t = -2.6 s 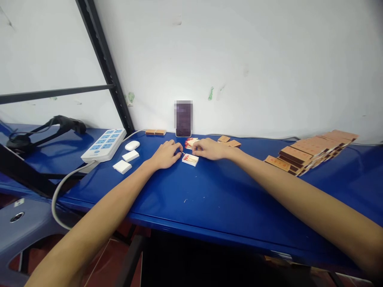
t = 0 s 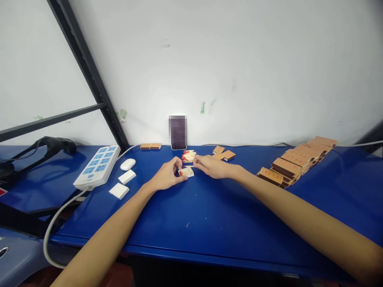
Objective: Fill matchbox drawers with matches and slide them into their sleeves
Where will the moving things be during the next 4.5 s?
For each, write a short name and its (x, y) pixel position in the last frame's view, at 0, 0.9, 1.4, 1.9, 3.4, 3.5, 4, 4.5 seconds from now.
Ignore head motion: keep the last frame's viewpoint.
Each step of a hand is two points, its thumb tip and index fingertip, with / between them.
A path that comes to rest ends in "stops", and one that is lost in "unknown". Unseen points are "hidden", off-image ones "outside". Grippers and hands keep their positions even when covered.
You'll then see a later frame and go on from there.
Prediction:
left hand: (188, 178)/(182, 169) (189, 178)/(187, 169) (182, 163)/(184, 160) (181, 164)/(185, 159) (181, 164)/(180, 167) (179, 161)/(178, 165) (186, 165)/(185, 168) (181, 164)/(185, 162)
right hand: (194, 164)/(197, 167) (193, 169)/(195, 171) (196, 159)/(194, 160) (195, 160)/(193, 162) (194, 162)/(195, 165) (195, 163)/(196, 166) (200, 156)/(199, 157) (193, 161)/(194, 163)

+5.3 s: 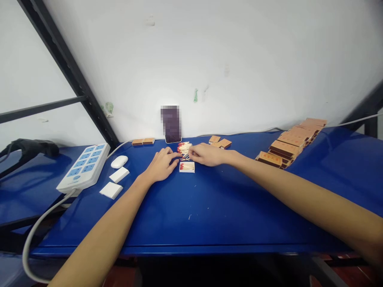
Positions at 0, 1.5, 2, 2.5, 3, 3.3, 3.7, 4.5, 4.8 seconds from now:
left hand: (178, 160)/(182, 156) (178, 159)/(182, 160) (182, 162)/(184, 164) (183, 157)/(180, 154) (188, 164)/(188, 163) (180, 157)/(184, 157) (179, 159)/(183, 158) (188, 169)/(185, 166) (188, 172)/(183, 166)
right hand: (191, 157)/(194, 160) (188, 156)/(182, 159) (190, 155)/(192, 158) (189, 157)/(189, 160) (191, 174)/(193, 166) (190, 156)/(188, 158) (189, 157)/(186, 157) (191, 156)/(193, 159) (191, 163)/(195, 166)

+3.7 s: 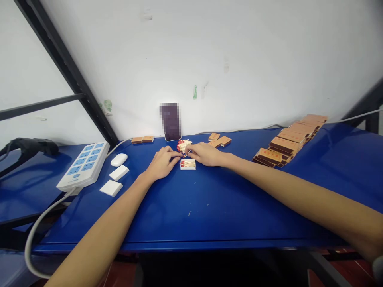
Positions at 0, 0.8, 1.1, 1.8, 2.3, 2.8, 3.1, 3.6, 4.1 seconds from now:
brown matchbox sleeve: (224, 140) (224, 140) (224, 140) (224, 142) (227, 145) (231, 153) (209, 164) (198, 159) (199, 160)
left hand: (179, 157)/(183, 156) (188, 167)/(185, 164) (187, 170)/(182, 163) (191, 170)/(198, 162) (190, 169)/(195, 162) (188, 167)/(191, 158) (188, 168)/(191, 159) (186, 169)/(181, 162) (187, 168)/(178, 165)
right hand: (189, 154)/(186, 155) (190, 153)/(193, 156) (191, 160)/(195, 163) (225, 145)/(220, 144) (226, 149)/(221, 144) (227, 157)/(216, 152) (210, 167)/(198, 163) (200, 166)/(186, 159) (199, 167)/(202, 161)

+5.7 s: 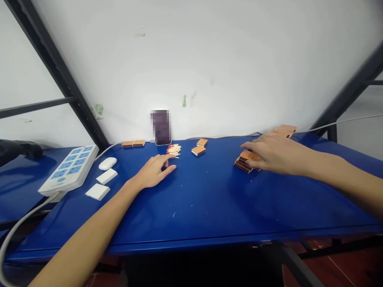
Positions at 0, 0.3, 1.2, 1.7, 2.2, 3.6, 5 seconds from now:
brown matchbox sleeve: (250, 156) (252, 158) (245, 163) (247, 165) (254, 159) stops
white matchbox drawer: (107, 176) (107, 176) (107, 176) (107, 176) (107, 176) (159, 169) (169, 164)
left hand: (175, 166)/(176, 159) (174, 165)/(175, 161) (172, 164)/(173, 164) (170, 163)/(170, 163) (146, 154)/(141, 151) (159, 154)/(156, 158) (172, 171)/(169, 162)
right hand: (246, 159)/(244, 154) (252, 166)/(239, 152) (250, 163)/(240, 167) (254, 171)/(237, 167) (196, 162)/(192, 153) (178, 157)/(178, 159) (181, 159)/(183, 162)

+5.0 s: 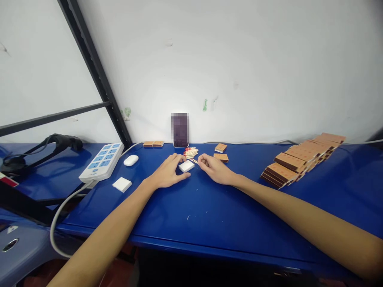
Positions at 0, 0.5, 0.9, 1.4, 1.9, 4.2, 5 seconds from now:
white matchbox drawer: (186, 166) (187, 170) (192, 173) stops
red-tipped wooden match: (195, 161) (193, 161) (193, 163) (193, 165) (192, 164) (191, 174) hidden
left hand: (189, 173)/(187, 164) (185, 162)/(186, 169) (188, 164)/(186, 165) (193, 166)/(190, 167) (187, 163)/(187, 165) (195, 161)/(194, 164) (190, 169)/(189, 173)

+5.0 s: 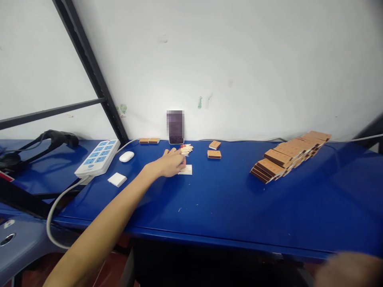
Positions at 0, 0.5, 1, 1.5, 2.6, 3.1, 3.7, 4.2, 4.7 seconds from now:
white matchbox drawer: (186, 170) (186, 170) (186, 170) (183, 171) (183, 163) (180, 159) (176, 155) (176, 155) (181, 158)
left hand: (182, 165)/(182, 169) (180, 152)/(180, 153) (178, 161)/(178, 164) (181, 165)/(178, 165) (181, 168)/(182, 160) (178, 162)/(179, 155) (174, 159)/(175, 152) (174, 158)/(174, 151) (180, 163)/(178, 155)

